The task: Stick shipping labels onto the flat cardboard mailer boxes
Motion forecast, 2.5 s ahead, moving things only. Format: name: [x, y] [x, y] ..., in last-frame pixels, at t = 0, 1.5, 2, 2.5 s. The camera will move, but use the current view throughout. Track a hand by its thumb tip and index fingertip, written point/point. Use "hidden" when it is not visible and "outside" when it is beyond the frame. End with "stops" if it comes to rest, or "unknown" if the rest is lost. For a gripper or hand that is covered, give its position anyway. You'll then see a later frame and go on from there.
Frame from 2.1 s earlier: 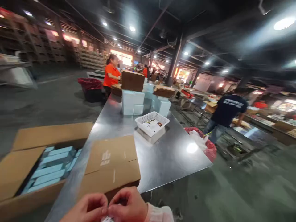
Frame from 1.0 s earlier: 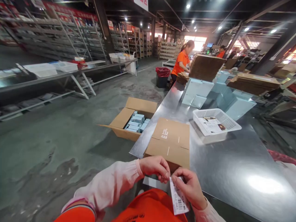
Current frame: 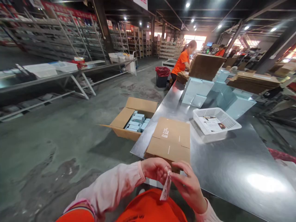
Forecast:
strip of shipping labels on backing paper: [166, 187] [166, 157] [174, 157] [188, 157]
flat cardboard mailer box: [170, 141] [170, 141] [170, 143] [222, 171]
white shipping label: [166, 187] [173, 130] [174, 132] [227, 160]
left hand: [166, 172]/[168, 173] [161, 151]/[163, 144] unknown
right hand: [175, 178]/[170, 174] [170, 127]/[170, 121] [184, 150]/[189, 148] [224, 165]/[222, 162]

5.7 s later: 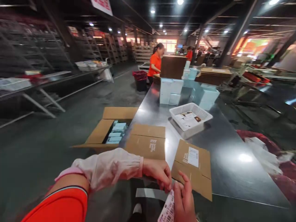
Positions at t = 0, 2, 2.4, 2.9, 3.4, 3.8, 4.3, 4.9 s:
strip of shipping labels on backing paper: [167, 210] [122, 200] [125, 175] [136, 170] [137, 171] [133, 189] [130, 184] [127, 187]
flat cardboard mailer box: [146, 145] [146, 145] [146, 148] [158, 146] [186, 164] stops
white shipping label: [167, 208] [147, 152] [145, 149] [154, 152] [179, 166] stops
white shipping label: hidden hidden hidden hidden [138, 181] [134, 180] [131, 179] [128, 183]
left hand: [170, 190]/[169, 192] [116, 198]/[120, 191] [116, 169]/[121, 161] [129, 160]/[130, 155] [127, 145]/[130, 141] [138, 178]/[138, 172] [131, 170]/[133, 172] [131, 179]/[129, 181]
right hand: [175, 184]/[177, 172] [142, 145]/[144, 136] [131, 172]/[131, 156] [174, 163]/[180, 154] [143, 180]/[143, 177] [137, 177]/[140, 164] [131, 173]/[136, 169] [131, 177]/[134, 173]

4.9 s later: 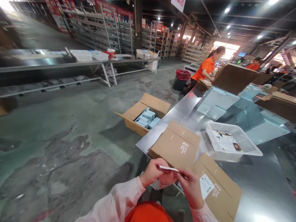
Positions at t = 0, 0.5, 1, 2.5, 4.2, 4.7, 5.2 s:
strip of shipping labels on backing paper: [166, 176] [166, 183] [166, 191] [162, 207] hidden [161, 161] [159, 158]
white shipping label: [168, 173] [167, 180] [170, 188] [168, 206] [173, 151] [174, 149] [174, 150]
left hand: [171, 171]/[168, 172] [172, 177]/[168, 172] [171, 186]/[162, 184] [170, 201]/[170, 198] unknown
right hand: [174, 171]/[173, 168] [178, 177]/[173, 176] [176, 182]/[180, 185] [171, 200]/[168, 202] [175, 143]/[175, 137] [184, 145]/[181, 146] [179, 141]/[181, 141]

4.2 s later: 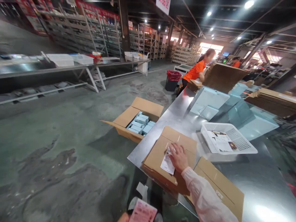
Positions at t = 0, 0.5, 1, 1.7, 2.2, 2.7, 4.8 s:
strip of shipping labels on backing paper: hidden [156, 176] [154, 173] [155, 175] [164, 180] [177, 189] [174, 191]
flat cardboard mailer box: [171, 157] [171, 157] [171, 157] [171, 157] [174, 157] [226, 209] hidden
flat cardboard mailer box: hidden hidden hidden hidden hidden [177, 163] [231, 210]
white shipping label: [168, 162] [170, 157] [170, 158] [169, 162] [170, 158] [219, 210] hidden
white shipping label: hidden hidden hidden hidden hidden [178, 185] [227, 212]
right hand: [171, 152]/[170, 145] [180, 152]/[178, 154] [175, 148]/[177, 148] [166, 156]/[166, 146] [187, 175]/[191, 168] [222, 208]/[225, 195] [225, 211]/[223, 206]

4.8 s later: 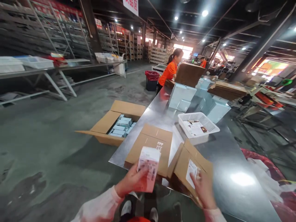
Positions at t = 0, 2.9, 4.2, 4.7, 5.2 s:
strip of shipping labels on backing paper: [148, 169] [161, 174] hidden hidden [150, 170]
flat cardboard mailer box: hidden [145, 141] [145, 141] [162, 153] [189, 171]
white shipping label: [148, 166] [192, 180] hidden hidden hidden
white shipping label: hidden [164, 161] [143, 144] [161, 155] [188, 172]
left hand: [147, 168]/[150, 162] [160, 178]/[160, 176] unknown
right hand: [189, 173]/[191, 172] [180, 183]/[181, 174] [139, 147]/[140, 138] unknown

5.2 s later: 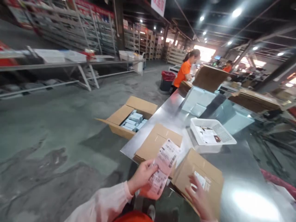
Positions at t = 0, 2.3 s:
strip of shipping labels on backing paper: [161, 170] [162, 162]
flat cardboard mailer box: [157, 145] [203, 187]
white shipping label: [167, 155] [201, 189]
right hand: [181, 188]/[182, 173] [212, 194]/[218, 197]

